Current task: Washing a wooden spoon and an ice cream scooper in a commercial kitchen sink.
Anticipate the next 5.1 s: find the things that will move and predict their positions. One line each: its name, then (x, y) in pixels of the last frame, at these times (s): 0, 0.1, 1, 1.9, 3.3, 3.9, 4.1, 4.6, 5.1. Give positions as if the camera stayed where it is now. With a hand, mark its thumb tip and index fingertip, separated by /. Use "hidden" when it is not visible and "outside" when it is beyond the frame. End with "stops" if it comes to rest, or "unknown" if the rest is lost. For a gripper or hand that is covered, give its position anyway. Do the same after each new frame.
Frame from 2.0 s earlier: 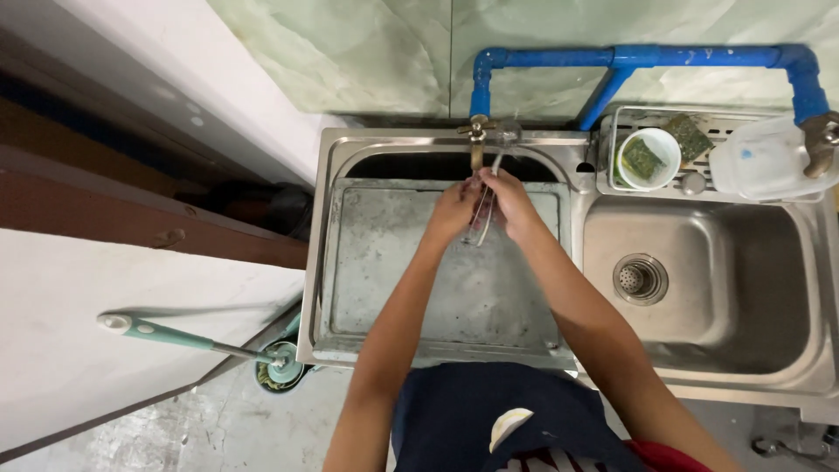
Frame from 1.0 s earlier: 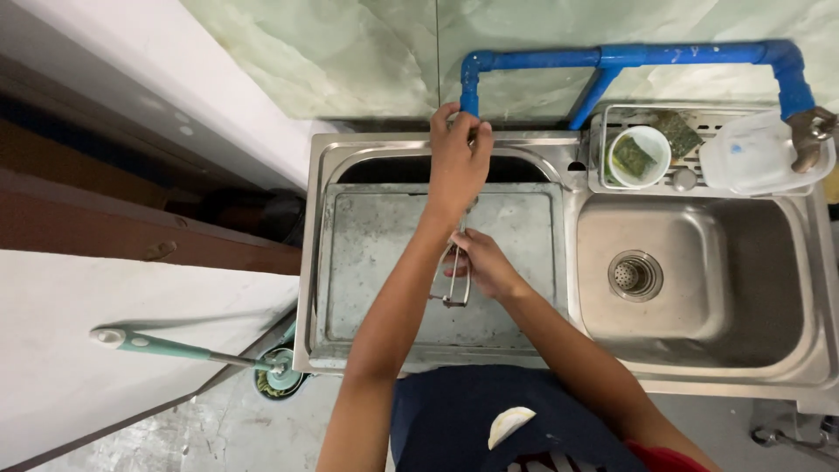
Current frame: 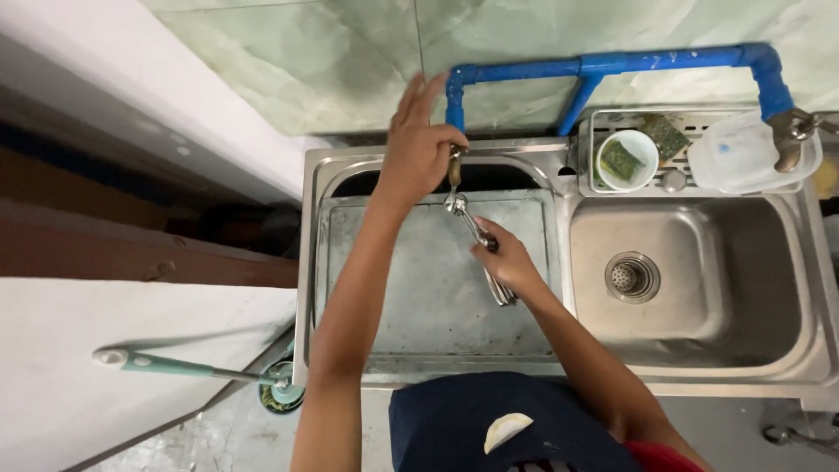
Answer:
metal ice cream scooper: (481, 240) (486, 244) (497, 263) (505, 303) (563, 273) (414, 409) outside outside outside
left hand: (448, 143)/(465, 151) (466, 136)/(441, 129) (447, 138)/(449, 130) (409, 238)/(398, 213) (353, 329)/(385, 282) (457, 455)/(415, 420) outside outside outside
right hand: (476, 248)/(478, 220) (480, 254)/(482, 224) (489, 273)/(492, 239) (504, 313)/(494, 277) (545, 283)/(546, 266) (409, 426)/(400, 418) outside outside outside

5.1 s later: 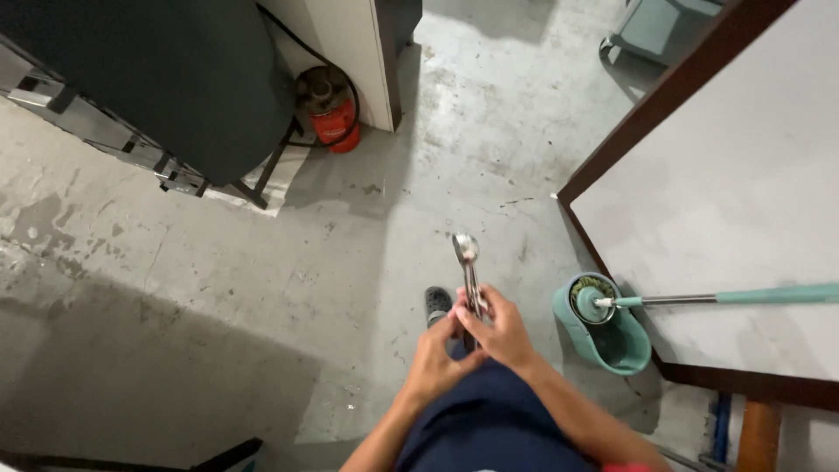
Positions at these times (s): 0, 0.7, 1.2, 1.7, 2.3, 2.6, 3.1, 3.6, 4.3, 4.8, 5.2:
metal ice cream scooper: (472, 288) (381, 62) (104, 42) outside outside outside outside outside outside outside outside
left hand: (484, 355)/(475, 321) (415, 185)/(402, 152) (218, 141)/(171, 118) outside outside outside outside outside outside outside outside
right hand: (460, 314)/(459, 296) (388, 134)/(384, 121) (185, 103)/(184, 101) outside outside outside outside outside outside outside outside

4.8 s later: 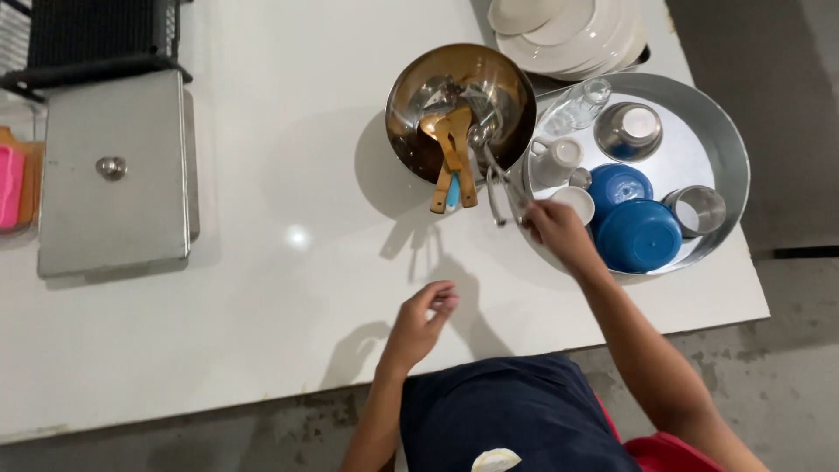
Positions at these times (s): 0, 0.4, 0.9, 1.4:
metal ice cream scooper: (496, 173) (499, 151) (505, 155) (505, 155)
left hand: (456, 301)/(454, 285) (413, 326)/(422, 321) (444, 309)/(451, 307) (464, 296)/(467, 288)
right hand: (531, 206)/(521, 212) (508, 166)/(505, 185) (517, 254)/(511, 247) (519, 284)/(511, 275)

